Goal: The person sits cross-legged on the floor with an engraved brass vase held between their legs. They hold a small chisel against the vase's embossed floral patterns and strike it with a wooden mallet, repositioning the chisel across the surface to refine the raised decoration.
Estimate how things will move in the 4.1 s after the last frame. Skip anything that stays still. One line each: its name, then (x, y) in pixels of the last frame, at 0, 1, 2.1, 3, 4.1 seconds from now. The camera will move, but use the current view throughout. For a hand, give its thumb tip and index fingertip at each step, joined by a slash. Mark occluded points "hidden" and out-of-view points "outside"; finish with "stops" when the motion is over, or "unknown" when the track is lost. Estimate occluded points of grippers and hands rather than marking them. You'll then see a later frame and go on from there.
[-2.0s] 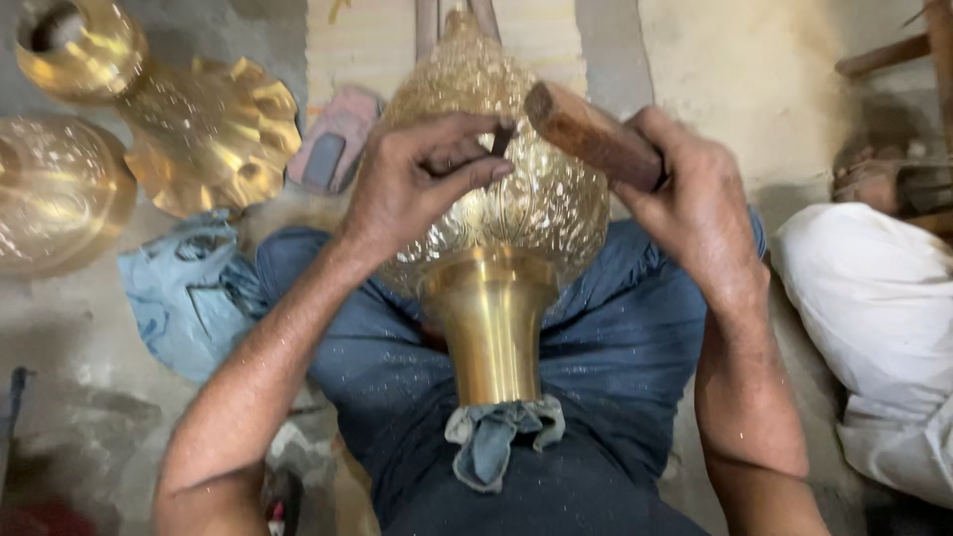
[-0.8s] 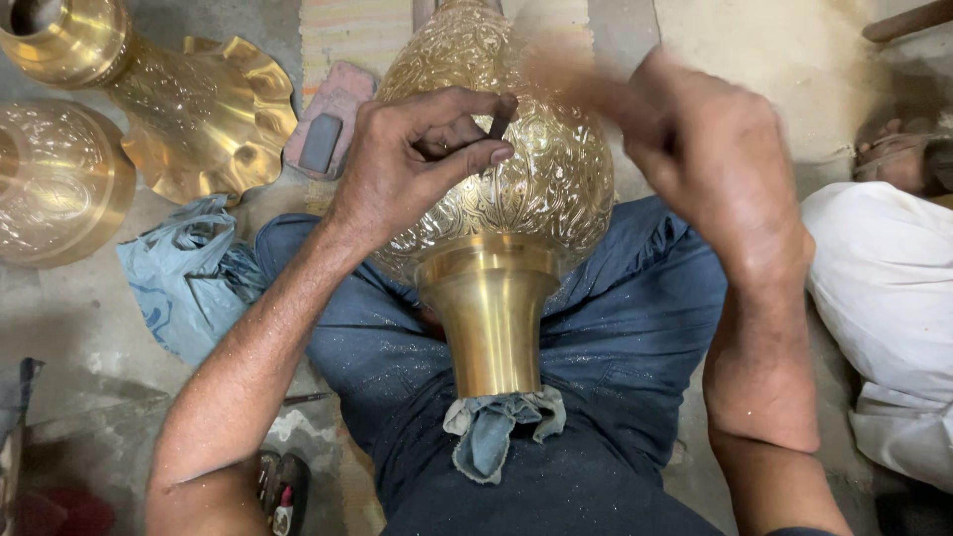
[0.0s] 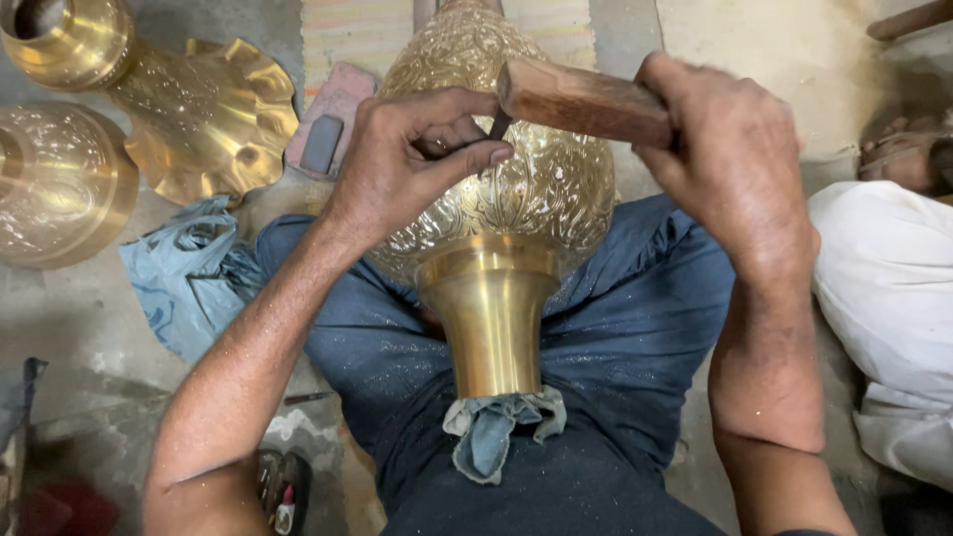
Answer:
wooden mallet: (590, 104) (597, 91) (627, 83) (628, 95) (648, 98)
right hand: (636, 133)/(655, 92) (634, 135)/(654, 99) (631, 142)/(658, 112) (635, 145)/(666, 120) (624, 163)/(656, 139)

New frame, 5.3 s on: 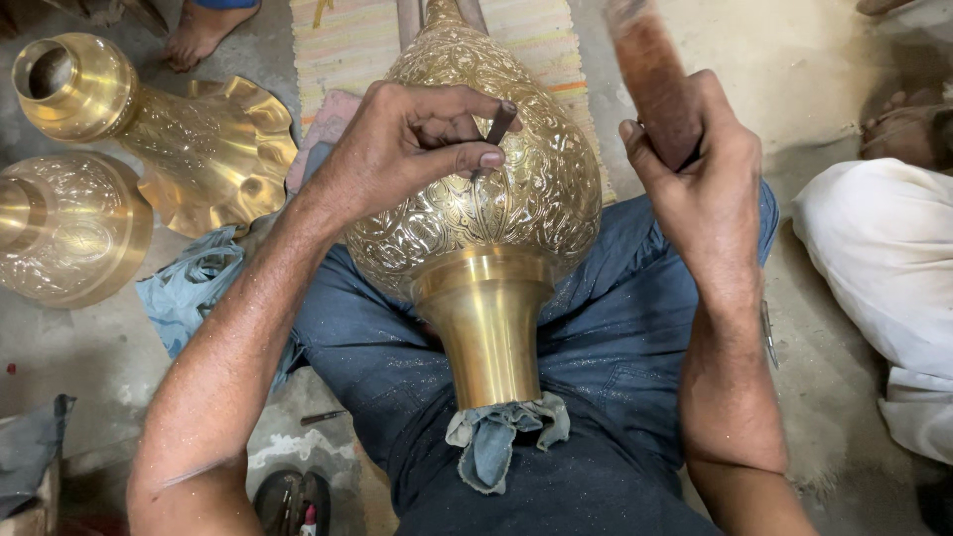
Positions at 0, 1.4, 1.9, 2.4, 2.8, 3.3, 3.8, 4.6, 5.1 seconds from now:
wooden mallet: (657, 83) (655, 133) (587, 168) (714, 93) (606, 160) (594, 152) (595, 152) (575, 121) (587, 16)
small metal chisel: (496, 131) (505, 159) (502, 170) (508, 168) (510, 165) (506, 162) (506, 162) (487, 135) (482, 129)
left hand: (494, 162)/(508, 117) (494, 186)/(511, 142) (495, 198)/(509, 156) (492, 194)/(506, 152) (498, 193)/(510, 154) (499, 188)/(511, 148) (500, 189)/(513, 153) (486, 170)/(482, 132) (489, 159)/(483, 116)
right hand: (628, 136)/(664, 114) (620, 165)/(652, 139) (622, 176)/(637, 148) (622, 147)/(645, 133) (627, 170)/(634, 146) (626, 164)/(641, 124) (631, 154)/(643, 134) (624, 153)/(629, 117) (604, 70)/(617, 30)

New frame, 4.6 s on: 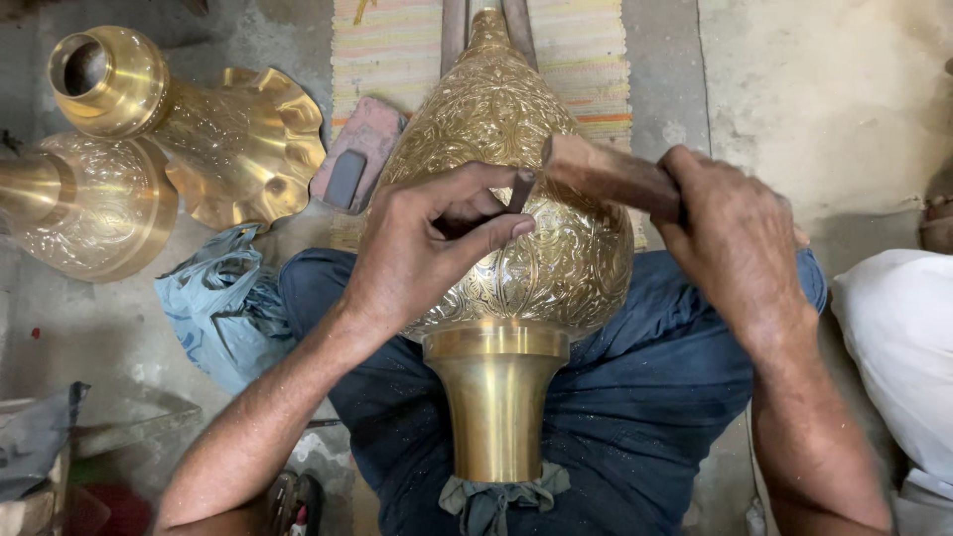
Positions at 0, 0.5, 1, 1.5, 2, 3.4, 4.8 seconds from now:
wooden mallet: (614, 176) (643, 80) (610, 146) (622, 150) (646, 141) (617, 125) (609, 155)
small metal chisel: (518, 195) (514, 192) (520, 193) (529, 198) (539, 195) (521, 195) (519, 199)
left hand: (513, 232)/(514, 191) (517, 225)/(517, 178) (520, 226)/(516, 178) (532, 229)/(531, 180) (535, 230)/(534, 183) (521, 229)/(518, 183) (519, 232)/(516, 193)
right hand: (661, 215)/(672, 181) (652, 139)/(673, 100) (647, 154)/(665, 122) (663, 174)/(670, 133) (662, 165)/(688, 138) (649, 157)/(663, 110) (647, 174)/(662, 133)

